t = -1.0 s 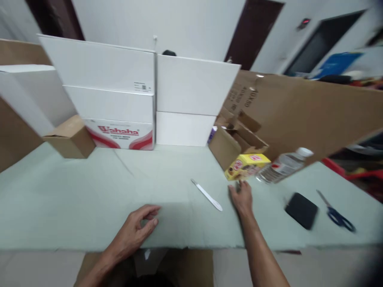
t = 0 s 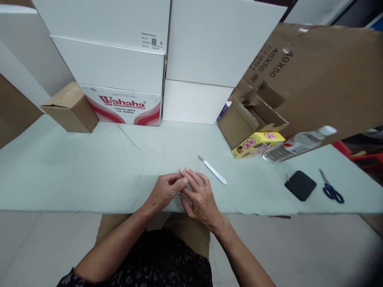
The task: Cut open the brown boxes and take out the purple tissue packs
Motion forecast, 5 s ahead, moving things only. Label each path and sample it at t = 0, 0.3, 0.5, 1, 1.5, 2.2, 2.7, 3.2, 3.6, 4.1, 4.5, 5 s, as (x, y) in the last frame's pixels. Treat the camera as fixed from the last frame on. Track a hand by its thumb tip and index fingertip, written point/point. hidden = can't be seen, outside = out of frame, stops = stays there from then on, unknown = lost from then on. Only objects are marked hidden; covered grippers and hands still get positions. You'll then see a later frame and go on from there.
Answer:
brown taped cardboard box: (71, 109) (71, 109) (71, 109) (71, 109) (71, 109) (71, 109) (71, 109) (71, 109) (71, 109) (71, 109) (71, 109) (55, 108)
left hand: (187, 179)/(188, 183) (183, 184)/(183, 191) (187, 195)/(182, 207) (198, 236)/(189, 249) (204, 246)/(199, 249) (204, 237)/(198, 238) (200, 233)/(195, 234) (199, 231)/(194, 233) (199, 227)/(194, 229) (147, 175)/(148, 175) (86, 117)/(50, 104) (71, 123)/(35, 108)
right hand: (183, 195)/(175, 190) (183, 203)/(182, 204) (193, 199)/(188, 189) (193, 233)/(190, 233) (279, 234)/(278, 240) (277, 214)/(275, 213) (282, 220)/(280, 219) (275, 212)/(276, 212) (288, 215)/(289, 219) (233, 194)/(228, 191) (200, 164)/(208, 154) (204, 164)/(211, 156)

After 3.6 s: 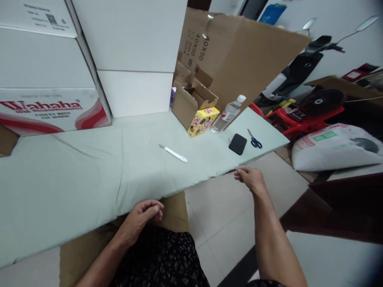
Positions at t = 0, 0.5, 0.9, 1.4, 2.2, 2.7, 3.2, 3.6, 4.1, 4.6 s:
white utility knife: (174, 153) (174, 153) (174, 153) (174, 153) (174, 153) (169, 149) (164, 142) (156, 131) (123, 146) (120, 145)
brown taped cardboard box: (7, 141) (7, 141) (7, 141) outside (102, 160) (109, 158) (118, 157) (118, 156) (117, 160) (117, 160)
left hand: (163, 205)/(164, 209) (99, 178)/(104, 178) outside outside (79, 184)/(68, 145) (77, 163)/(67, 145) (88, 163)/(80, 145) (91, 162)/(87, 140) (90, 167)/(89, 140) (90, 168)/(92, 141)
right hand: (232, 167)/(233, 169) (188, 166)/(185, 165) (160, 150)/(165, 139) (164, 149)/(169, 140) (180, 154)/(185, 146) (175, 152)/(172, 149) unknown

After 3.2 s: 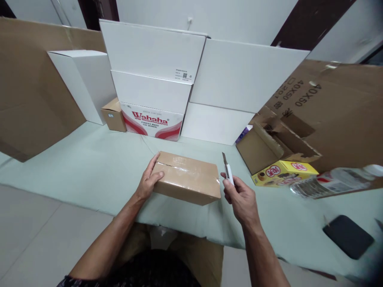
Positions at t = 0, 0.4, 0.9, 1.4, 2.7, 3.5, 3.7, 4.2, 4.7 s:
white utility knife: (224, 180) (226, 170) (190, 169) (187, 167) hidden hidden (194, 166) (203, 170) (218, 166)
left hand: (162, 171)/(159, 153) (164, 172)/(166, 152) (160, 173)/(165, 152) (160, 175)/(168, 154) (160, 173)/(171, 158) stops

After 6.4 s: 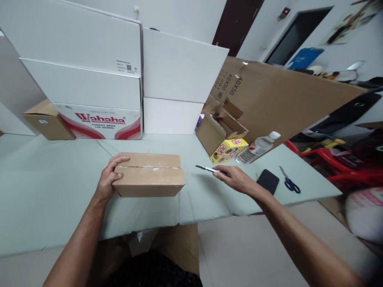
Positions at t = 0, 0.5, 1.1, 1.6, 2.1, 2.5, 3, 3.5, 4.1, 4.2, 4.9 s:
white utility knife: (209, 169) (204, 164) (201, 175) stops
left hand: (120, 175)/(127, 160) (120, 174)/(126, 159) (124, 181)/(117, 164) (127, 187)/(122, 187) (125, 185)/(128, 174) (128, 189)/(130, 174) (126, 189)/(130, 172) (134, 182)/(143, 184) (123, 182)/(121, 170) (124, 182)/(121, 170) (128, 183)/(124, 170)
right hand: (214, 170)/(211, 174) (206, 168)/(205, 169) (180, 174)/(181, 168) (183, 188)/(182, 191) (190, 191)/(181, 188) (173, 167)/(168, 156) (166, 164)/(167, 153) (185, 153)/(182, 145) (188, 162)/(185, 158) (187, 162)/(184, 160) (160, 176)/(149, 160)

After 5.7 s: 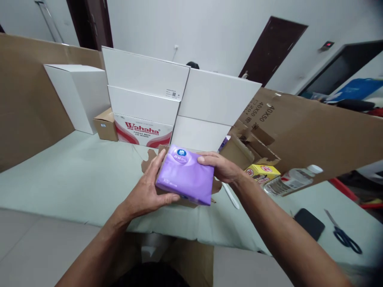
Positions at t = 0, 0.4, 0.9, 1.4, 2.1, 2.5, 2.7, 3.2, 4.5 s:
brown taped cardboard box: (153, 162) (153, 162) (153, 162) (153, 162) (153, 162) (153, 162) (153, 162) (153, 162) (243, 183)
purple tissue pack: (186, 175) (202, 178) (205, 180) (205, 173) (203, 171) (203, 171) (203, 171) (179, 176) (134, 169)
left hand: (180, 194)/(165, 149) (190, 201)/(168, 141) (187, 191)/(169, 155) (175, 190)/(171, 166) (175, 187)/(170, 165) (175, 187)/(170, 165) (178, 189)/(170, 164) (152, 173)/(149, 166) (120, 169)/(119, 160)
right hand: (196, 158)/(191, 163) (210, 138)/(189, 156) (216, 207)/(224, 180) (209, 199)/(227, 177) (207, 194)/(224, 176) (207, 193)/(223, 176) (206, 195)/(223, 177) (195, 214)/(210, 195) (264, 221)/(261, 214)

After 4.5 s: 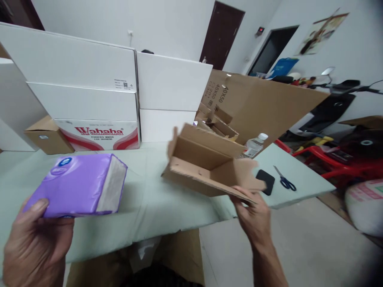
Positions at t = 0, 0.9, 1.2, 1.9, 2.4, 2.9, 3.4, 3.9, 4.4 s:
brown taped cardboard box: (211, 163) (255, 175) (253, 174) (237, 160) (224, 146) (220, 142) stops
purple tissue pack: (81, 186) (137, 187) (139, 186) (148, 187) (156, 187) (171, 194) (232, 177) (234, 169) (231, 165)
left hand: (56, 192)/(53, 181) (121, 187)/(117, 182) (124, 187)/(120, 182) (134, 185)/(128, 181) (143, 185)/(137, 181) (159, 191)/(154, 184) (168, 207)/(168, 198) (164, 212)/(166, 208) (163, 211)/(168, 206)
right hand: (230, 193)/(228, 187) (262, 199)/(261, 205) (262, 199)/(263, 205) (242, 178)/(242, 181) (227, 157)/(227, 158) (202, 175)/(200, 167) (236, 177)/(229, 169) (235, 176)/(242, 167) (219, 176)/(233, 172)

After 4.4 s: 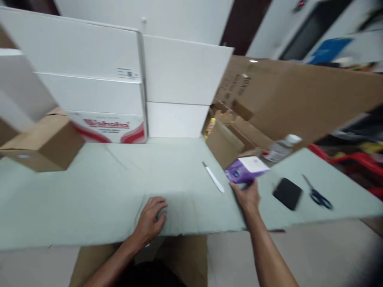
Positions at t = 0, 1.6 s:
brown taped cardboard box with label: (45, 142) (82, 192)
left hand: (163, 212)/(169, 208) (63, 219)/(35, 191)
right hand: (230, 181)/(247, 177) (226, 196)/(229, 191)

